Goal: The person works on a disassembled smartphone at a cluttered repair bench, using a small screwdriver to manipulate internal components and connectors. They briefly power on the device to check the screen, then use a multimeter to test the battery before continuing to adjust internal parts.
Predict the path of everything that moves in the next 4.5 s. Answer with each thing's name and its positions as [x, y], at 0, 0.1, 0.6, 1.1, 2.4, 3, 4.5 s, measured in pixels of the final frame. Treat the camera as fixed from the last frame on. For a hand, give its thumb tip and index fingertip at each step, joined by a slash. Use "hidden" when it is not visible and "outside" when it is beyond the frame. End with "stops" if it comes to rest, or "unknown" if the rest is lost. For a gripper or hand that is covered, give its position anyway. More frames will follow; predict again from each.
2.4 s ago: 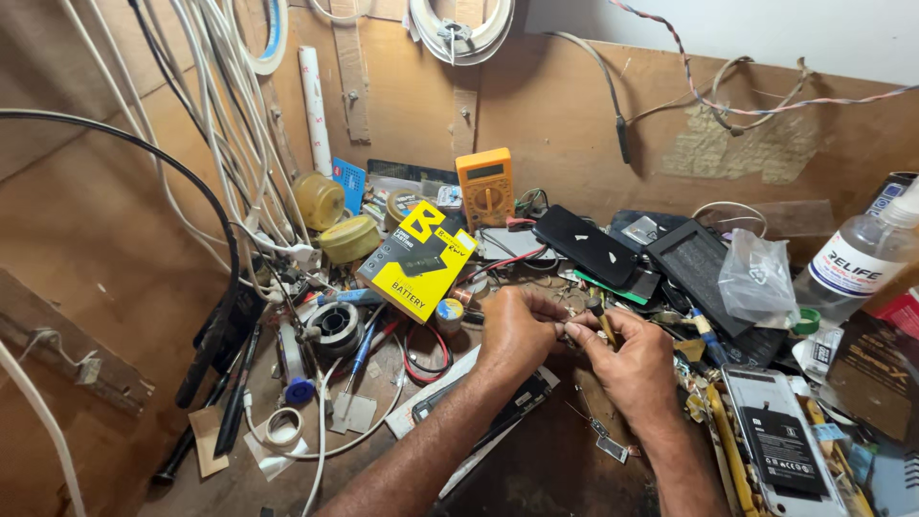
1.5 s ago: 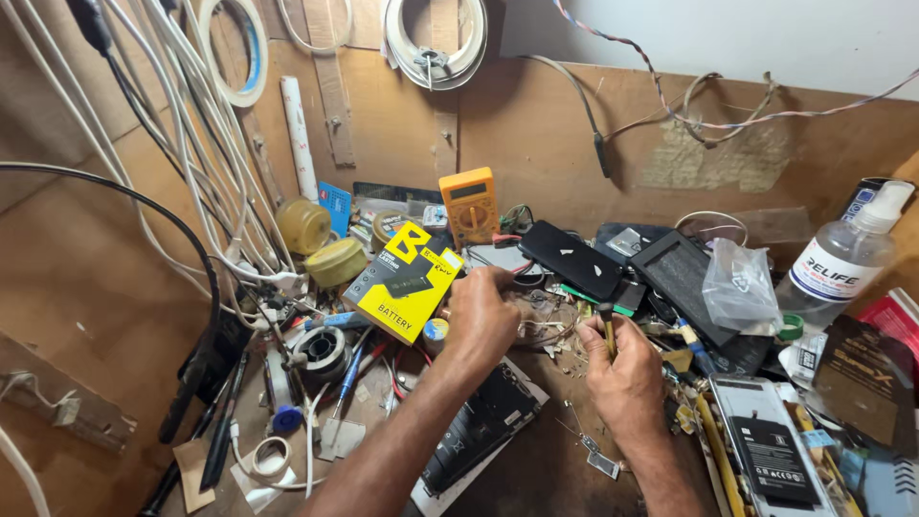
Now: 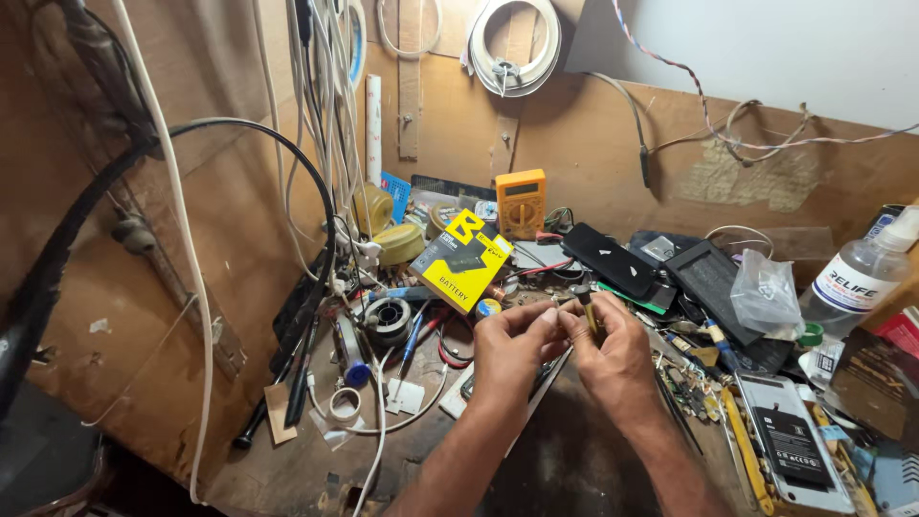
small yellow screwdriver: [590, 316] [590, 317] [598, 326] [615, 320] [656, 346] [594, 359] [567, 352]
opened smartphone with black internals: [495, 391] [495, 391] [495, 391] [495, 391] [495, 391] [520, 375] [518, 369]
left hand: [551, 308]/[557, 303] [549, 310]/[553, 305] [551, 324]/[545, 315] [560, 321]/[548, 323] [551, 285]/[593, 310] [534, 411]/[493, 347] [530, 397]/[501, 346]
right hand: [565, 316]/[568, 318] [567, 316]/[571, 316] [565, 324]/[573, 314] [587, 317]/[591, 315] [630, 348]/[630, 344] [567, 372]/[596, 370] [553, 358]/[556, 352]

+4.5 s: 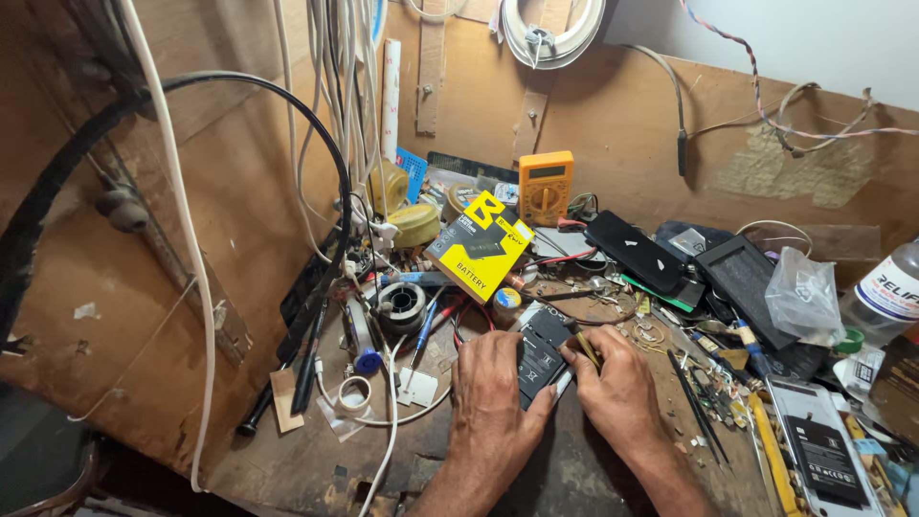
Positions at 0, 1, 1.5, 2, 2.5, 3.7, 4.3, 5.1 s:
small yellow screwdriver: [586, 346] [595, 342] [628, 333] [638, 302] [620, 322] [611, 329] [609, 326] [603, 313]
right hand: [571, 352]/[574, 346] [574, 342]/[582, 343] [598, 325]/[600, 323] [627, 302]/[627, 294] [609, 325]/[651, 282] [597, 332]/[632, 286] [593, 332]/[623, 287] [576, 324]/[600, 305]

